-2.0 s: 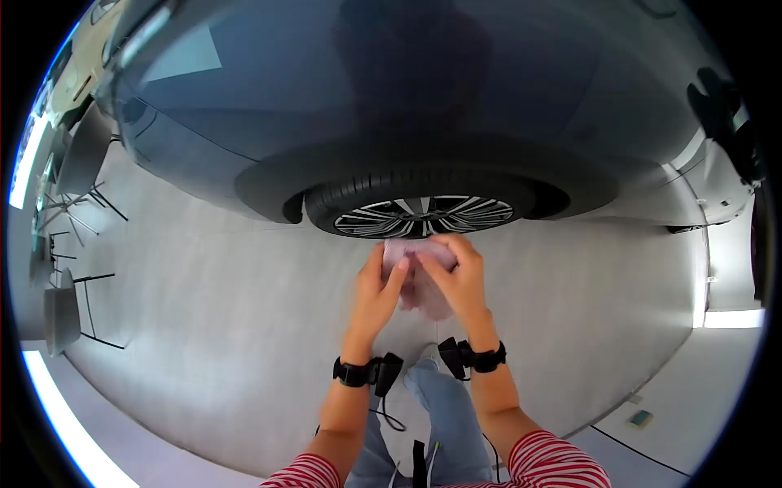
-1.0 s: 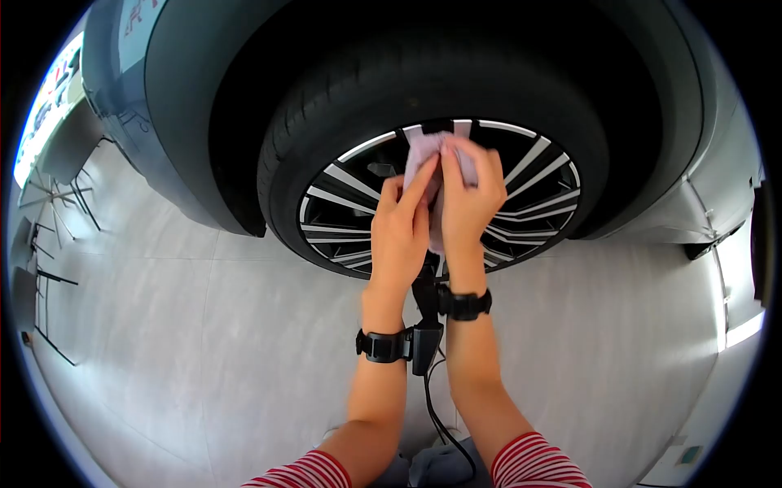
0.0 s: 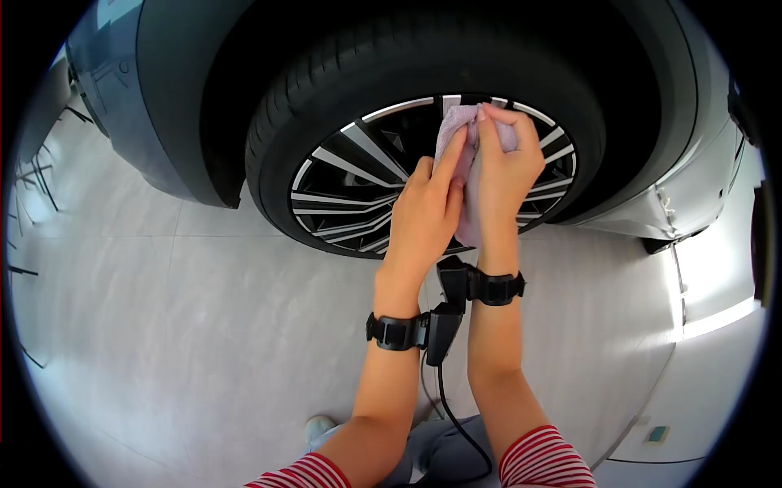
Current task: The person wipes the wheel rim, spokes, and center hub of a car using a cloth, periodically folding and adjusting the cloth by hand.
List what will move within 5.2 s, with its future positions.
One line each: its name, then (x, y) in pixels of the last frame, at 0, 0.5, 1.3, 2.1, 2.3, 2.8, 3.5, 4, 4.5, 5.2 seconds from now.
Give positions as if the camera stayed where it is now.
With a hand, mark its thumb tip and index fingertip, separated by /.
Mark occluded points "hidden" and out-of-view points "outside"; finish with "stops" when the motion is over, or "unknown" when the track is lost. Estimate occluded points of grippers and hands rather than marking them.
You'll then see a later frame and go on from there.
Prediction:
light purple cleaning cloth: (469, 156) (436, 214) (512, 180) (485, 172) (425, 204) (438, 201) (424, 200) (406, 262) (426, 259) (460, 255)
left hand: (453, 186)/(459, 136) (425, 224)/(431, 188) (492, 208)/(513, 176) (465, 206)/(485, 167) (421, 228)/(426, 195) (435, 231)/(439, 198) (422, 235)/(422, 203) (423, 251)/(414, 247) unknown
right hand: (486, 117)/(488, 112) (453, 186)/(454, 185) (518, 174)/(522, 176) (499, 168)/(502, 170) (436, 194)/(439, 193) (448, 195)/(450, 198) (436, 194)/(435, 196) (400, 220)/(399, 219) unknown

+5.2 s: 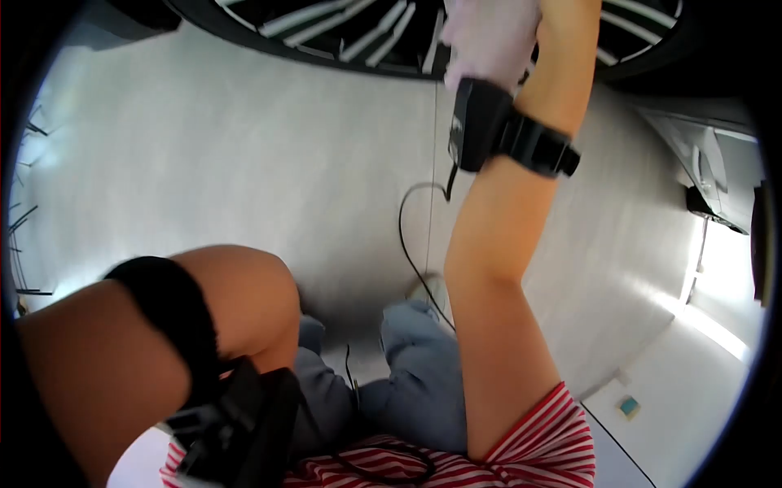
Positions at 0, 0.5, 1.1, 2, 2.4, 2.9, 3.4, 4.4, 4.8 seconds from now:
light purple cleaning cloth: (489, 39) outside outside outside outside outside (250, 9) (303, 41) (298, 46)

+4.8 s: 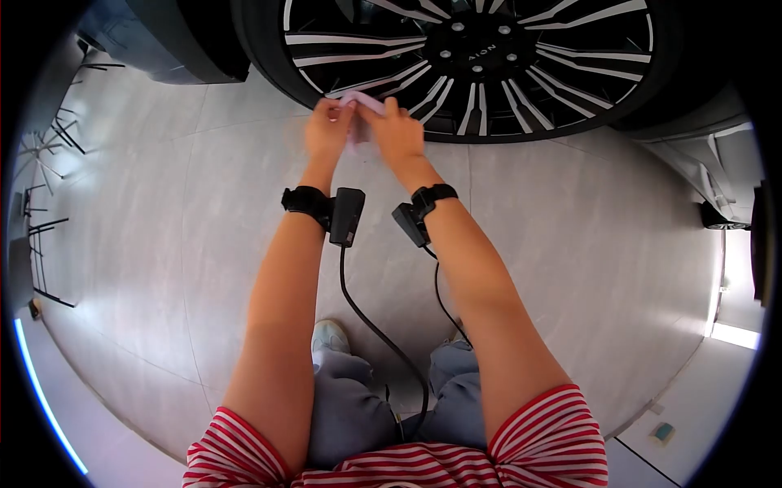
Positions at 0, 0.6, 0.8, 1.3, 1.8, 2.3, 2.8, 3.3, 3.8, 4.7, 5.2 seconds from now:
light purple cleaning cloth: (358, 117) (433, 100) (422, 109) (398, 124) (430, 118) (422, 98) (418, 105) (413, 163) (467, 124) (548, 49) (629, 80)
left hand: (352, 104)/(345, 107) (424, 75)/(418, 76) (416, 80)/(412, 82) (381, 102)/(377, 103) (419, 100)/(410, 94) (436, 139)/(447, 104) (439, 148)/(439, 117) (402, 155)/(410, 140) (414, 91)/(418, 100) (530, 78)/(521, 51) (605, 91)/(634, 75)
right hand: (382, 128)/(358, 103) (448, 102)/(435, 77) (434, 112)/(422, 85) (410, 129)/(392, 104) (435, 98)/(426, 84) (450, 94)/(446, 90) (446, 101)/(444, 99) (418, 145)/(416, 140) (468, 110)/(456, 94) (574, 45)/(576, 44) (638, 79)/(648, 84)

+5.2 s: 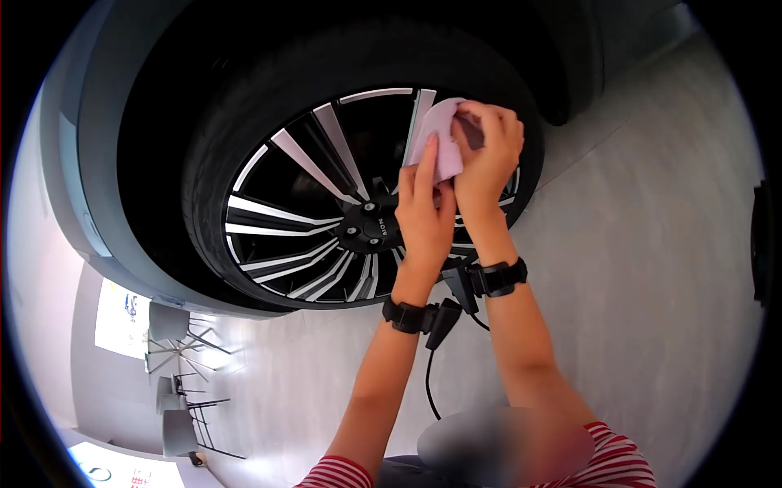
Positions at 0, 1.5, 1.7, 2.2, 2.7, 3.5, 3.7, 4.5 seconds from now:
light purple cleaning cloth: (441, 140) (391, 240) (389, 247) (387, 233) (401, 237) (386, 233) (392, 241) (387, 256)
left hand: (442, 180)/(432, 136) (397, 263)/(399, 259) (402, 267)/(404, 261) (392, 250)/(385, 224) (406, 252)/(398, 230) (389, 250)/(383, 229) (394, 253)/(387, 233) (385, 263)/(377, 252)
right hand: (452, 118)/(461, 108) (396, 214)/(400, 212) (393, 224)/(398, 222) (385, 205)/(388, 201) (401, 215)/(402, 214) (386, 216)/(388, 214) (391, 224)/(395, 222) (389, 248)/(391, 246)

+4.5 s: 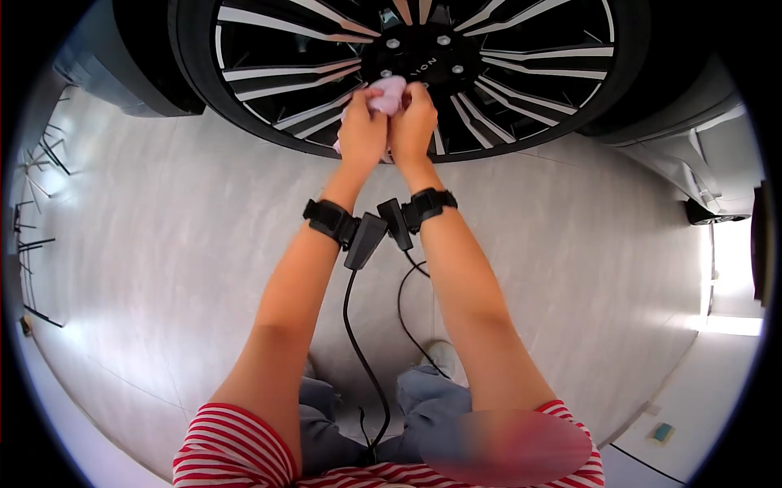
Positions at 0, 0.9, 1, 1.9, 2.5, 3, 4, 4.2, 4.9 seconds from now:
light purple cleaning cloth: (385, 100) (414, 100) (423, 93) (469, 114) (588, 135) (561, 114) (330, 81) (364, 136) (571, 42)
left hand: (379, 106)/(373, 89) (405, 107)/(400, 89) (413, 101)/(406, 84) (503, 126)/(498, 99) (564, 137)/(570, 114) (509, 115)/(521, 102) outside unknown
right hand: (395, 95)/(401, 94) (427, 92)/(435, 91) (440, 84)/(450, 82) (512, 104)/(514, 96) (611, 134)/(612, 138) (541, 98)/(550, 82) outside (452, 15)/outside unknown

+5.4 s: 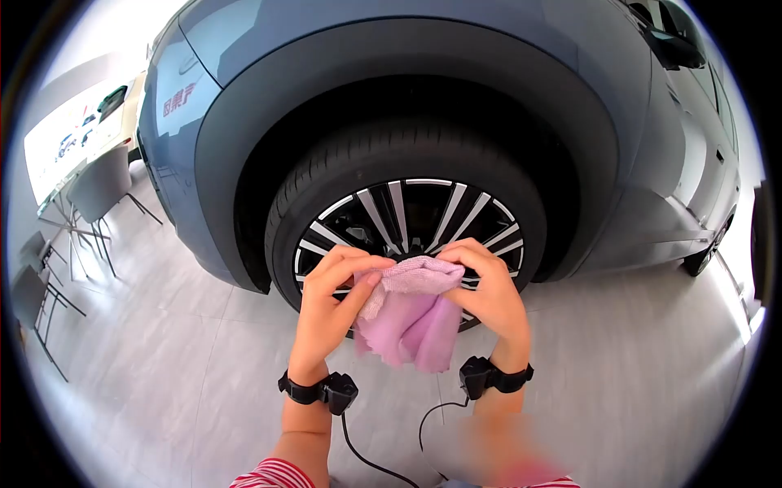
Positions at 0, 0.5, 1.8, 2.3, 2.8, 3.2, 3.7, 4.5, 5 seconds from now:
light purple cleaning cloth: (412, 310) (390, 359) (440, 307) (426, 314) (473, 331) (435, 329) (416, 324) (421, 306) (426, 300)
left hand: (377, 281)/(389, 265) (408, 315)/(415, 304) (404, 292)/(407, 277) (387, 287)/(389, 282) (413, 320)/(412, 311) (389, 297)/(387, 291) (368, 290)/(374, 284) (378, 272)/(379, 266) (392, 265)/(391, 241)
right hand: (441, 289)/(436, 263) (417, 331)/(396, 289) (472, 258)/(468, 231) (478, 292)/(467, 280) (498, 301)/(506, 282) (484, 319)/(495, 301) (467, 298)/(466, 288) (478, 269)/(479, 269) (483, 251)/(481, 252)

